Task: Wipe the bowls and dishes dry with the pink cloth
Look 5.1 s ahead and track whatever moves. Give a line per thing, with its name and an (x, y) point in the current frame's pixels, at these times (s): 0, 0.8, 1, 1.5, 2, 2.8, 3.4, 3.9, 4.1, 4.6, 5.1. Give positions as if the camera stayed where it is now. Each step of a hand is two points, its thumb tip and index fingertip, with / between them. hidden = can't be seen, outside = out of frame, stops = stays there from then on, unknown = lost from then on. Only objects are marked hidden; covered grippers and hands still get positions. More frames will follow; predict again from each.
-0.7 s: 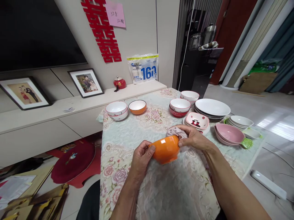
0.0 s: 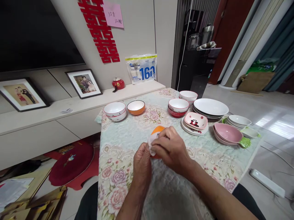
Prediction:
orange bowl with white interior: (157, 139) (154, 138) (155, 136) (162, 141) (159, 149) (165, 149) (153, 149) (151, 139) (147, 139) (150, 141) (148, 142)
pink cloth: (153, 143) (151, 140) (151, 139) (168, 130) (166, 136) (168, 135) (149, 143) (147, 140) (145, 142) (162, 131) (158, 136)
left hand: (151, 144)/(153, 148) (158, 150)/(155, 143) (158, 148)/(156, 142) (165, 152)/(165, 146) (153, 147)/(158, 145) (174, 164)/(171, 154) (164, 152)/(161, 149) (135, 144)/(147, 136) (136, 145)/(143, 136) (138, 143)/(143, 133) (137, 143)/(140, 134)
right hand: (154, 144)/(152, 147) (153, 143)/(146, 139) (151, 144)/(144, 140) (167, 125)/(162, 122) (162, 129)/(157, 129) (165, 128)/(159, 127) (151, 146)/(145, 142) (142, 155)/(137, 152) (146, 152)/(139, 147) (160, 133)/(155, 129) (161, 137)/(159, 138)

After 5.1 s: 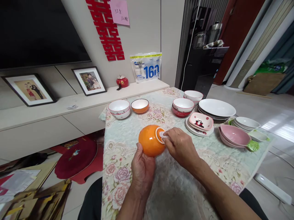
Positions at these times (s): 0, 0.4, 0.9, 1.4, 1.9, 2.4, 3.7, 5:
orange bowl with white interior: (153, 141) (154, 141) (159, 142) (165, 144) (168, 154) (169, 147) (171, 147) (159, 146)
pink cloth: (163, 135) (165, 131) (156, 137) (183, 149) (168, 135) (188, 146) (192, 147) (164, 131)
right hand: (166, 136)/(164, 137) (168, 135)/(165, 134) (160, 140)/(154, 137) (176, 122)/(173, 131) (169, 134)/(162, 130) (179, 121)/(174, 129) (179, 121)/(177, 131) (165, 134)/(161, 125)

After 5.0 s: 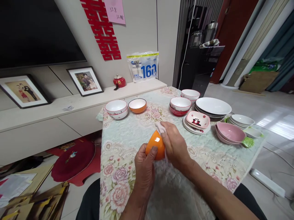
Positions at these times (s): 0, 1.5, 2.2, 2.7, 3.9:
orange bowl with white interior: (156, 145) (146, 139) (146, 139) (150, 140) (160, 130)
pink cloth: (161, 130) (155, 133) (159, 148) (159, 140) (171, 137)
left hand: (156, 146)/(154, 150) (138, 140)/(140, 132) (140, 140)/(140, 132) (143, 140)/(145, 131) (147, 138)/(152, 132)
right hand: (162, 133)/(158, 124) (158, 141)/(151, 136) (160, 140)/(155, 140) (162, 136)/(156, 134) (170, 125)/(168, 125)

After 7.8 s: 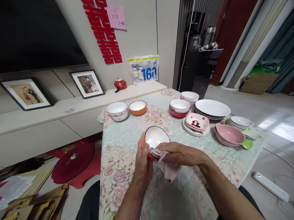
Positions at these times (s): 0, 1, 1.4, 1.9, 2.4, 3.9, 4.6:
orange bowl with white interior: hidden (153, 141) (144, 139) (145, 136) (148, 133) stops
pink cloth: (167, 164) (151, 138) (142, 135) (146, 135) (150, 136) (153, 126) (156, 130)
right hand: (160, 158)/(154, 162) (155, 142)/(150, 142) (142, 141)/(141, 142) (144, 139)/(140, 142) (151, 135)/(148, 136) (154, 118)/(151, 117) (155, 125)/(154, 125)

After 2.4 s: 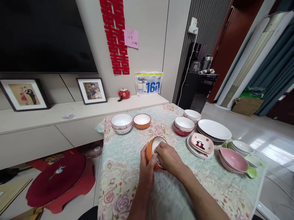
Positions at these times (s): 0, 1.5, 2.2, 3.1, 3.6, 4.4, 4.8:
orange bowl with white interior: (157, 153) (160, 157) (159, 156) (160, 159) (161, 158) (155, 154) (159, 156)
pink cloth: (158, 156) (161, 146) (163, 149) (163, 146) (168, 144) (163, 154) (165, 145)
left hand: (154, 153)/(149, 143) (153, 153)/(152, 143) (160, 160)/(151, 146) (160, 159)/(152, 147) (161, 159)/(152, 146) (158, 158)/(149, 148) (164, 162)/(153, 147)
right hand: (159, 154)/(155, 156) (163, 137)/(159, 135) (162, 144)/(161, 143) (164, 144)/(161, 141) (166, 146)/(163, 144) (160, 147)/(160, 149) (170, 148)/(162, 141)

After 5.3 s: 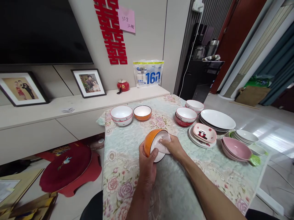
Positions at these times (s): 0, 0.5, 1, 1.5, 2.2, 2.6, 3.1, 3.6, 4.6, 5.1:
orange bowl with white interior: (156, 144) (160, 149) (155, 145) (161, 149) (161, 147) (160, 147) (162, 147) (164, 148) (166, 149) (163, 146)
pink cloth: (163, 144) (165, 137) (163, 145) (167, 135) (167, 141) stops
left hand: (158, 148)/(149, 139) (165, 151)/(155, 138) (154, 147)/(148, 138) (165, 152)/(155, 139) (160, 147)/(153, 137) (150, 143)/(154, 138) (151, 144)/(157, 138) (154, 144)/(156, 137) (161, 147)/(157, 139) (164, 149)/(153, 140)
right hand: (160, 138)/(160, 140) (171, 139)/(162, 132) (160, 140)/(160, 141) (171, 138)/(163, 131) (166, 137)/(166, 136) (166, 137)/(163, 128) (170, 133)/(165, 128) (168, 134)/(166, 127) (169, 133)/(166, 128) (169, 135)/(167, 131)

